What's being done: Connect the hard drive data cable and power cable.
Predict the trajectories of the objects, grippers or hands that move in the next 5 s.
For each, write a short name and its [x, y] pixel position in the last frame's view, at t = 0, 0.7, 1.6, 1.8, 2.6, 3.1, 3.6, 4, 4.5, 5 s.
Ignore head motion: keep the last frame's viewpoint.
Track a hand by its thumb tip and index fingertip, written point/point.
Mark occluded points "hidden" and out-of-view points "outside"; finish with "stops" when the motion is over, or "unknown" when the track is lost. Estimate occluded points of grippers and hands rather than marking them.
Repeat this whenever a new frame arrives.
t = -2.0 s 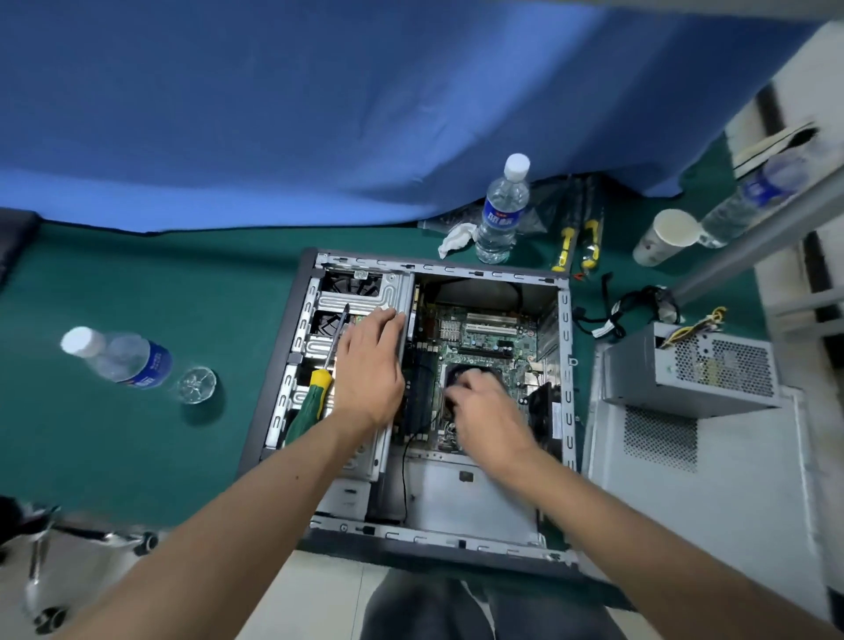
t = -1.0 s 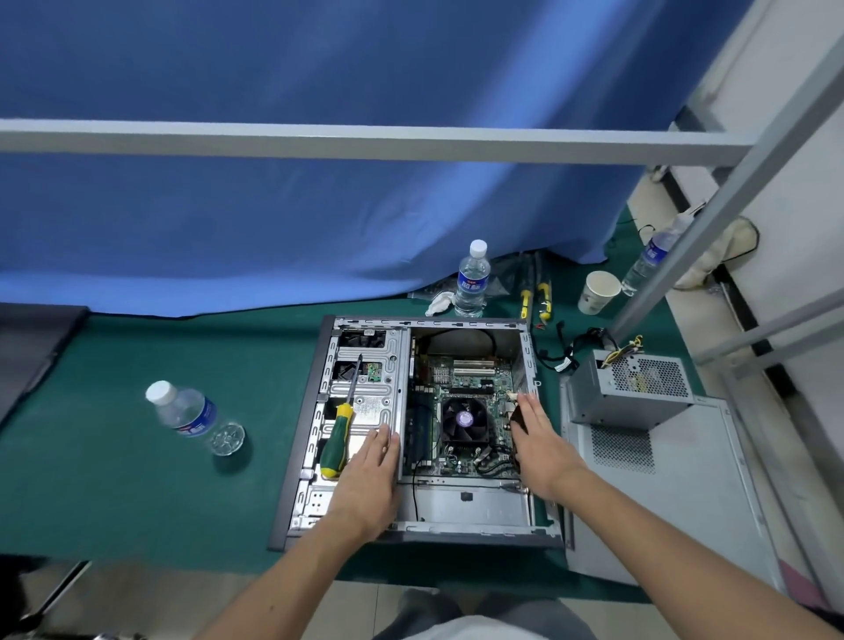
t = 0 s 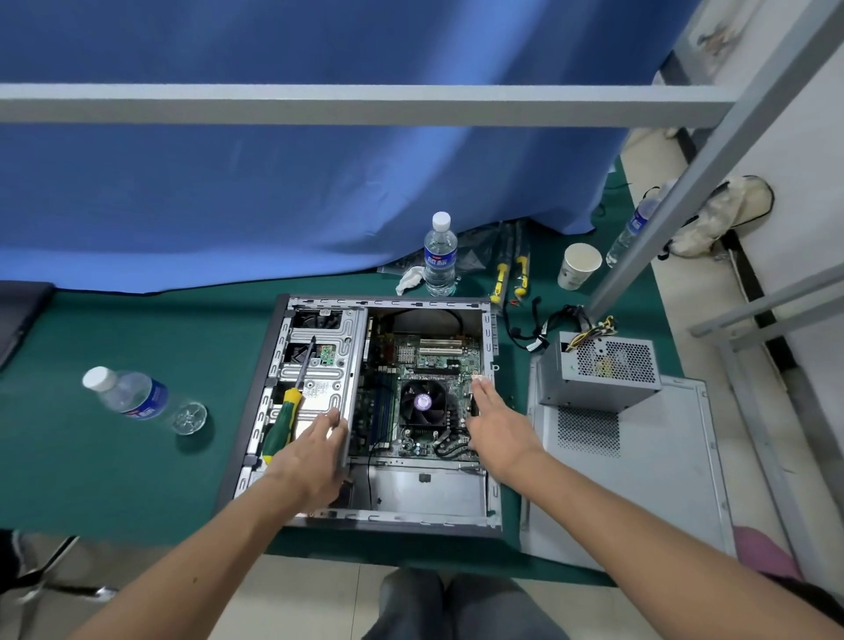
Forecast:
black SATA data cable with white label: [531, 340] [531, 340] [531, 340] [531, 340] [531, 340] [525, 314] [496, 267] [395, 241] [362, 277] [399, 307]
black multi-connector drive power cable: [567, 315] [567, 315] [567, 315] [567, 315] [567, 315] [568, 305] [510, 253] [393, 318] [312, 334] [297, 405]
left hand: [346, 464]/[346, 408] [340, 460]/[346, 414] [361, 389]/[352, 335] [351, 389]/[358, 305] [360, 390]/[366, 289] [359, 381]/[365, 289] [360, 383]/[367, 290] [382, 265]/[394, 258] [299, 298]/[318, 310] [274, 334]/[288, 352]
right hand: [486, 441]/[483, 446] [495, 439]/[489, 446] [455, 380]/[459, 380] [495, 329]/[496, 312] [520, 351]/[532, 304] [540, 318]/[540, 311] [506, 272]/[514, 271] [386, 270]/[388, 275] [351, 288]/[348, 301] [406, 339]/[393, 331]

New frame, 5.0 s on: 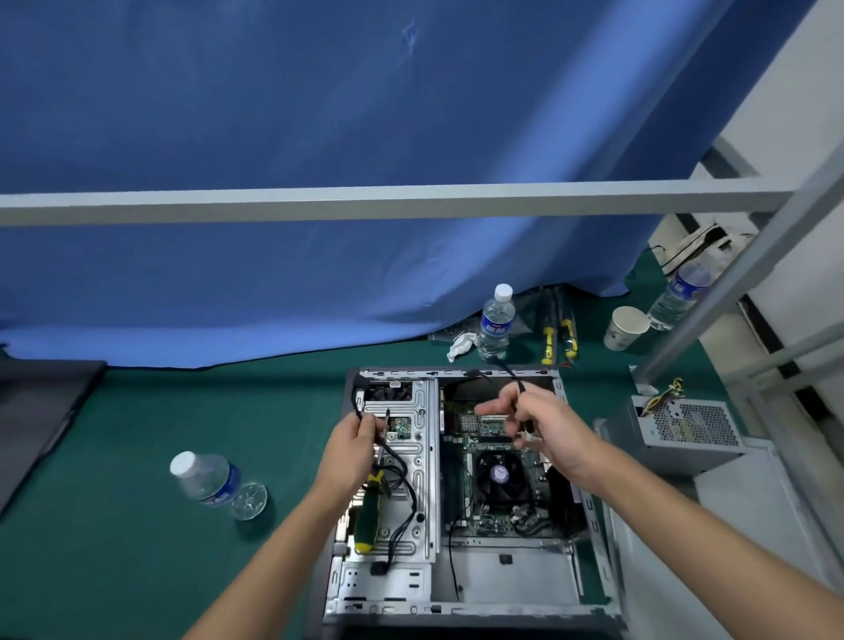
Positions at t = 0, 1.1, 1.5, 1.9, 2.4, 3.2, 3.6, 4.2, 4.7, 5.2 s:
black SATA data cable with white label: [512, 385] [575, 438] [584, 434] [567, 435] [530, 398] [478, 370] [474, 384] [477, 397] [466, 391] [453, 383]
black multi-connector drive power cable: [400, 488] [410, 459] stops
left hand: [369, 413]/[382, 431] [496, 413]/[498, 419] [502, 430]/[495, 422] [477, 427]/[466, 423] [373, 391]/[353, 368] [379, 387]/[364, 362] stops
right hand: [518, 417]/[507, 410] [538, 429]/[522, 429] [547, 440]/[547, 441] [540, 396]/[528, 402] [497, 392]/[488, 391] [466, 399]/[461, 395] [477, 403]/[468, 397] [471, 404]/[462, 403] [457, 402]/[454, 406] [454, 401]/[451, 407]

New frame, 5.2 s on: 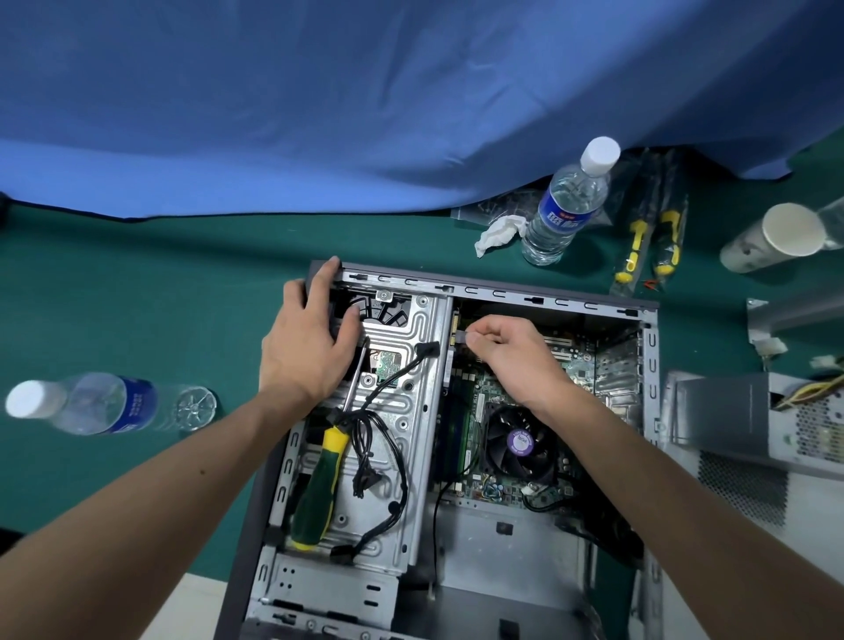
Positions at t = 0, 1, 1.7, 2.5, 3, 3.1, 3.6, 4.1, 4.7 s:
black SATA data cable with white label: [464, 340] [461, 345] [503, 350] [533, 373] [526, 380] [526, 377] [523, 379] stops
right hand: [467, 331]/[459, 341] [467, 336]/[458, 347] [483, 378]/[494, 375] [509, 345]/[527, 372] [490, 355]/[499, 364] [501, 354]/[499, 357] [479, 364]/[483, 355] [483, 371]/[496, 370] [472, 371]/[482, 368]

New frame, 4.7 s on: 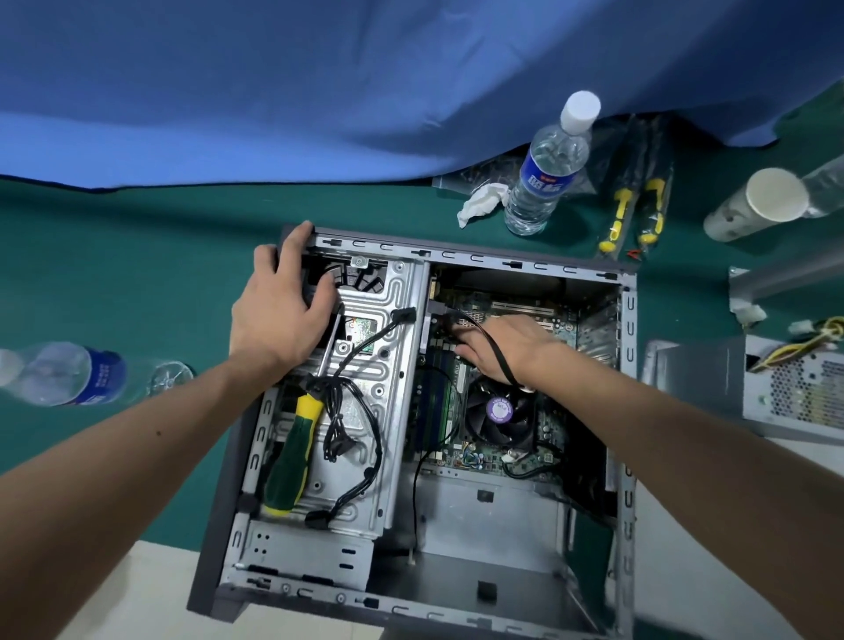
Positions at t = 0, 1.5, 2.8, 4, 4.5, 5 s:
right hand: [452, 341]/[463, 339] [475, 329]/[447, 311] [474, 321]/[475, 312] [457, 330]/[452, 325] [457, 327]/[459, 332] [459, 325]/[463, 327]

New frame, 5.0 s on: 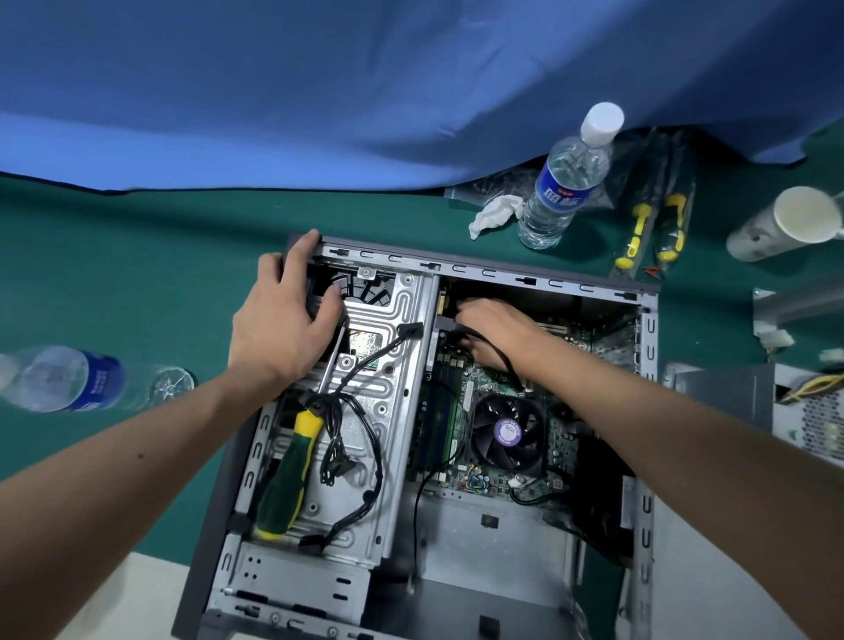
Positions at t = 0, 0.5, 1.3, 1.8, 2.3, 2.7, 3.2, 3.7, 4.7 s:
black SATA data cable with white label: [502, 356] [508, 358] [507, 354] [507, 352] [510, 355] [448, 327] [444, 321] [513, 350] [513, 350]
left hand: [334, 282]/[311, 232] [334, 283]/[311, 232] [333, 284]/[309, 233] [334, 283]/[311, 233] [335, 286]/[312, 236] [336, 284]/[313, 234] [334, 281]/[311, 232] [335, 281]/[311, 233] [378, 300]/[338, 271]
right hand: [469, 340]/[472, 342] [457, 339]/[468, 345] [460, 341]/[464, 352] [462, 339]/[465, 353] [463, 320]/[464, 332] [449, 316]/[457, 345] [444, 311]/[447, 339] [562, 361]/[560, 355] [584, 366]/[576, 384]

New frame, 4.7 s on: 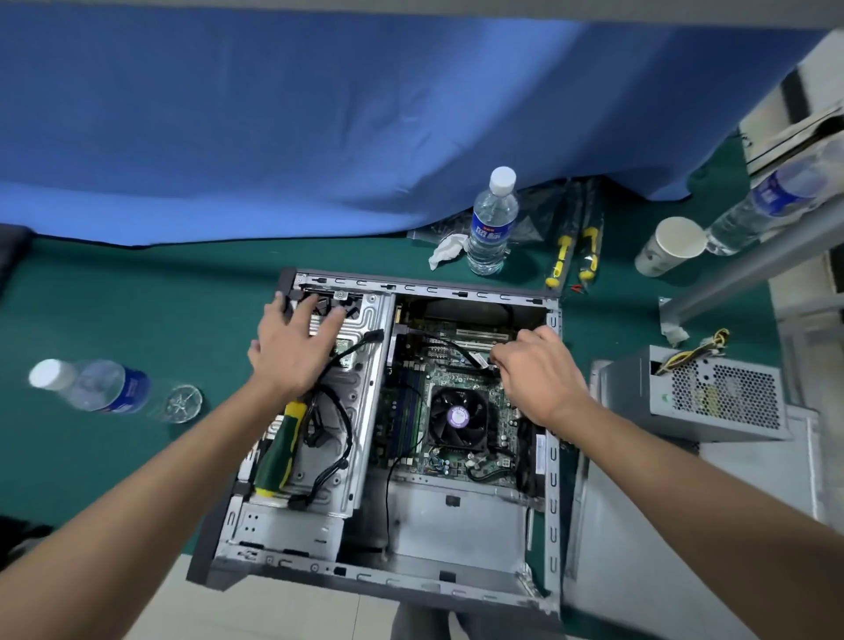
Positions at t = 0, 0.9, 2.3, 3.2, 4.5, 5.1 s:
black multi-connector drive power cable: [330, 416] [338, 435] [291, 368] [336, 449] [391, 479] [407, 487]
left hand: [344, 309]/[316, 292] [330, 332]/[340, 339] [214, 284]/[251, 270] [313, 340]/[340, 331] [369, 370]/[385, 372] [383, 383]/[400, 386]
right hand: [511, 356]/[506, 370] [506, 356]/[504, 369] [402, 327]/[407, 323] [523, 314]/[520, 327] [527, 293]/[521, 293] [504, 319]/[509, 291]

